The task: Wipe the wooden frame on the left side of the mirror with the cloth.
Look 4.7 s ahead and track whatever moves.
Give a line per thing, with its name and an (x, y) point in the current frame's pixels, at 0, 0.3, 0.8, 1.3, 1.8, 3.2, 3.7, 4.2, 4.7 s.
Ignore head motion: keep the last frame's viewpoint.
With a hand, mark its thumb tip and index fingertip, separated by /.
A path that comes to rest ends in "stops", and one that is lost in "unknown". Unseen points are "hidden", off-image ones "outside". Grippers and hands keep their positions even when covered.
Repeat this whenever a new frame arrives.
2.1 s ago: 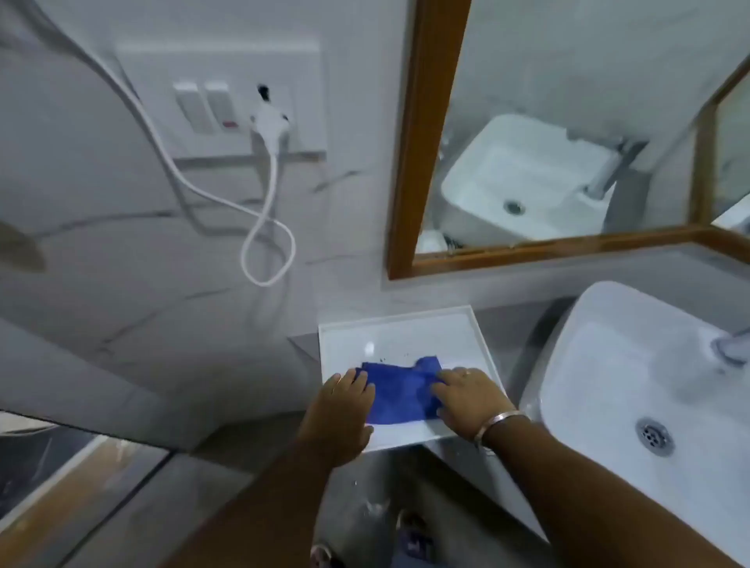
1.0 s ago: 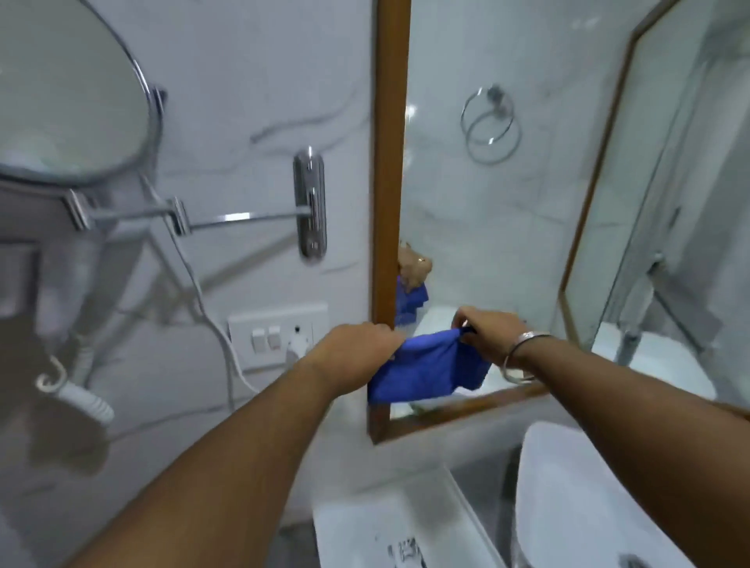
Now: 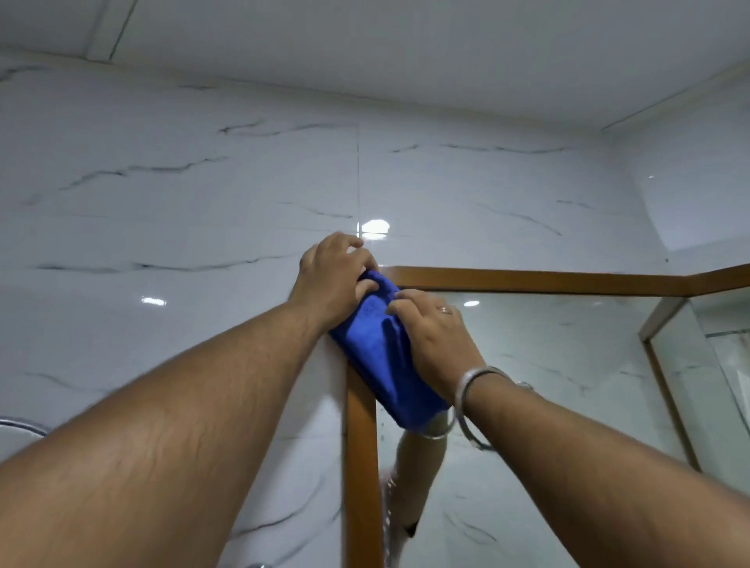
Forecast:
blue cloth: (384, 351) (377, 344) (398, 328) (389, 334) (388, 414) (387, 537) (387, 526) (383, 316) outside
left hand: (375, 281)/(371, 270) (343, 290)/(331, 258) (319, 310)/(317, 263) (320, 314)/(321, 270) (320, 313)/(319, 271) (328, 428)/(310, 369) (327, 429)/(309, 370) (328, 429)/(310, 370) (339, 518)/(315, 449)
right hand: (408, 329)/(395, 314) (361, 350)/(384, 319) (395, 325)/(390, 289) (387, 322)/(386, 296) (391, 399)/(388, 367) (394, 512)/(386, 485) (389, 527)/(392, 470) (391, 302)/(384, 263) outside

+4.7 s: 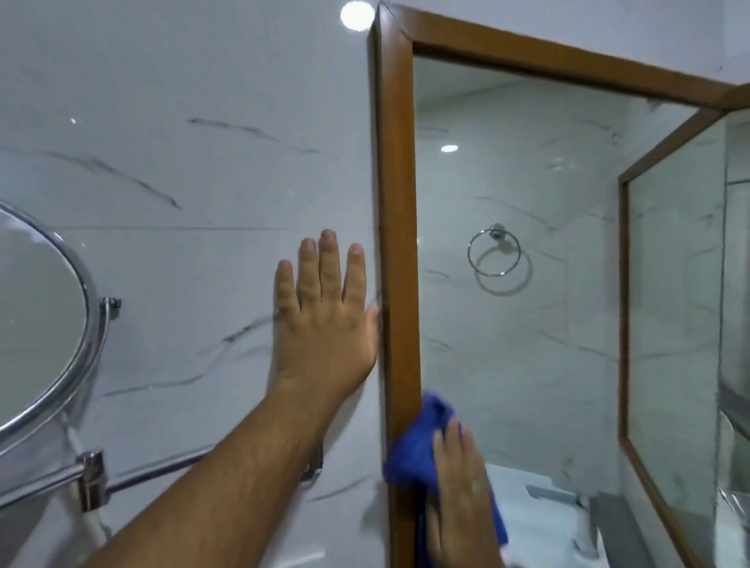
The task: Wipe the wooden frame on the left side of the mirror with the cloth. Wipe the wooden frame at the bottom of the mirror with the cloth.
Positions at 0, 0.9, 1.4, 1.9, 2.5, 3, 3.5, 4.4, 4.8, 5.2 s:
blue cloth: (431, 471) (432, 565) (419, 143) (430, 520) (428, 477) (426, 462) outside outside outside outside
left hand: (375, 306)/(349, 242) (376, 307)/(352, 246) (375, 309)/(352, 248) (377, 346)/(371, 286) (400, 452)/(379, 405) (389, 467)/(380, 409) (408, 467)/(402, 413) (495, 473)/(523, 406) (498, 491)/(533, 424) (505, 449)/(546, 380)
right hand: (437, 462)/(440, 413) (440, 556)/(436, 501) (436, 132)/(435, 94) (437, 534)/(434, 474) (435, 475)/(444, 429) (434, 476)/(449, 428) outside outside unknown

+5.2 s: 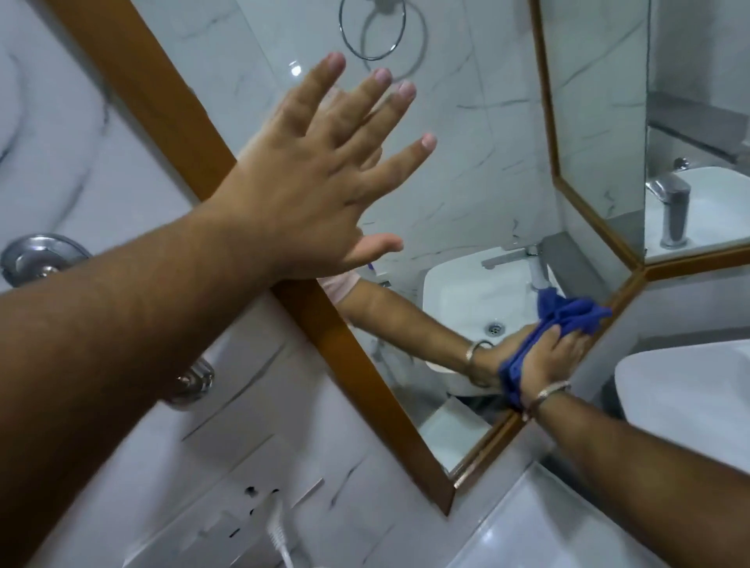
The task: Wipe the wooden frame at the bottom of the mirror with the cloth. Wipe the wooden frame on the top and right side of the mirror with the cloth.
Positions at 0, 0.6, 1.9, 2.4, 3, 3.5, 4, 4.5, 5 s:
blue cloth: (551, 331) (489, 387) (621, 261) (596, 287) (564, 320) (618, 260) (631, 67) outside outside
left hand: (411, 238)/(437, 118) (398, 277)/(445, 170) (428, 308)/(465, 217) (428, 306)/(467, 214) (432, 309)/(470, 212) (424, 283)/(457, 202) outside outside unknown
right hand: (555, 327)/(580, 326) (489, 383)/(518, 378) (636, 246)/(635, 249) unknown

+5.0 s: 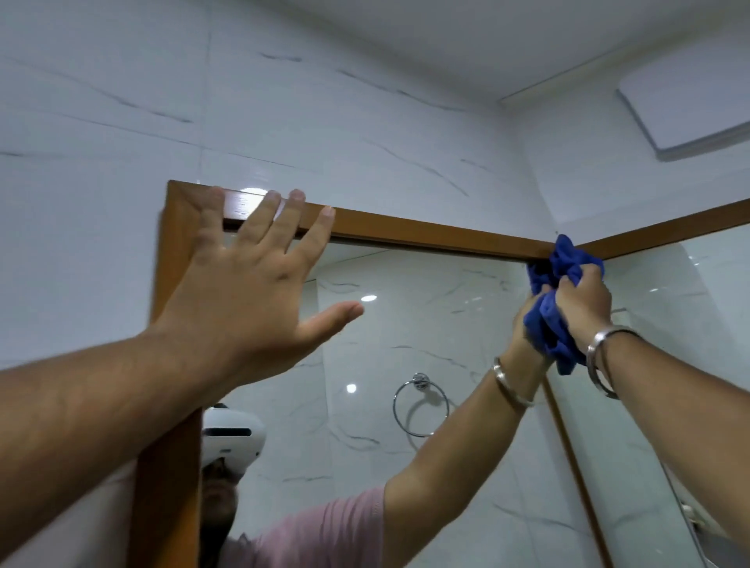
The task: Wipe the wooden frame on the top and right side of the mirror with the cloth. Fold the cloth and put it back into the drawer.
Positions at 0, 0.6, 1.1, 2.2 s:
blue cloth: (560, 295) (218, 275) (230, 347) hidden
left hand: (355, 298)/(323, 213) (137, 493)/(132, 332) (91, 477)/(109, 366) unknown
right hand: (566, 278)/(569, 278) (189, 257)/(208, 220) (218, 360)/(224, 296) unknown

